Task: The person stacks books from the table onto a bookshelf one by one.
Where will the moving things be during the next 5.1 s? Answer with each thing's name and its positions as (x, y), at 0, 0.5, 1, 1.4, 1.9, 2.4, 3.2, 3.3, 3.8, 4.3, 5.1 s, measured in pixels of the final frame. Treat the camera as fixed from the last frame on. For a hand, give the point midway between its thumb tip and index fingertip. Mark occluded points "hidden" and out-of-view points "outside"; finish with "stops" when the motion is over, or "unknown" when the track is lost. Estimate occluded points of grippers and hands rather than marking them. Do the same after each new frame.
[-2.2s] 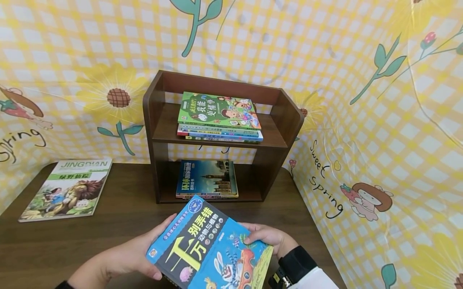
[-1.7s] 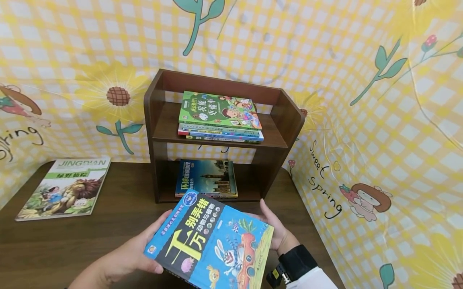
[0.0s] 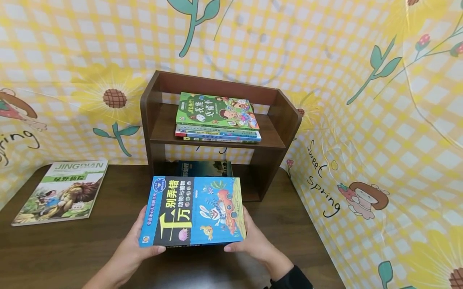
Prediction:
blue book with cartoon rabbit cover: (194, 210) (197, 205) (198, 196) (199, 190) (200, 191) (200, 189) (203, 183) (204, 182) (205, 178) (206, 174) (205, 173)
left hand: (151, 222) (156, 217) (161, 209) (166, 200) (167, 202) (170, 201) (174, 194) (174, 194) (175, 190) stops
right hand: (222, 218) (223, 215) (221, 207) (221, 199) (220, 200) (221, 197) (222, 193) (222, 191) (223, 187) stops

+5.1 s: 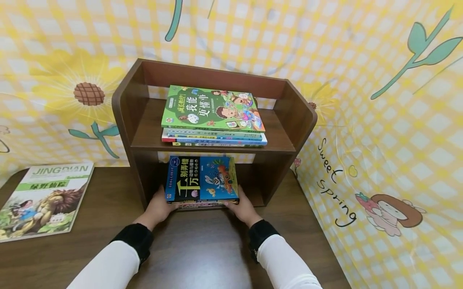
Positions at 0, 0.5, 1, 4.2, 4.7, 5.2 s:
white and green book with lion cover: (45, 200) (45, 200) (45, 200) (53, 214) (48, 212) (40, 210)
left hand: (166, 193) (158, 210) (119, 225) (37, 236) unknown
right hand: (224, 190) (230, 201) (219, 217) (211, 248) (211, 251) (204, 253)

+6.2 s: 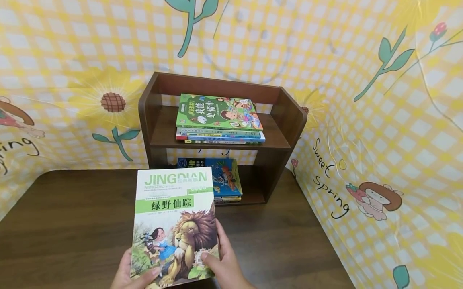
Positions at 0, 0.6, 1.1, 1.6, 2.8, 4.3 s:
white and green book with lion cover: (175, 225) (199, 228) (209, 249) (207, 261) (203, 242) hidden
right hand: (203, 232) (221, 229) (235, 239) (237, 247) (239, 215) unknown

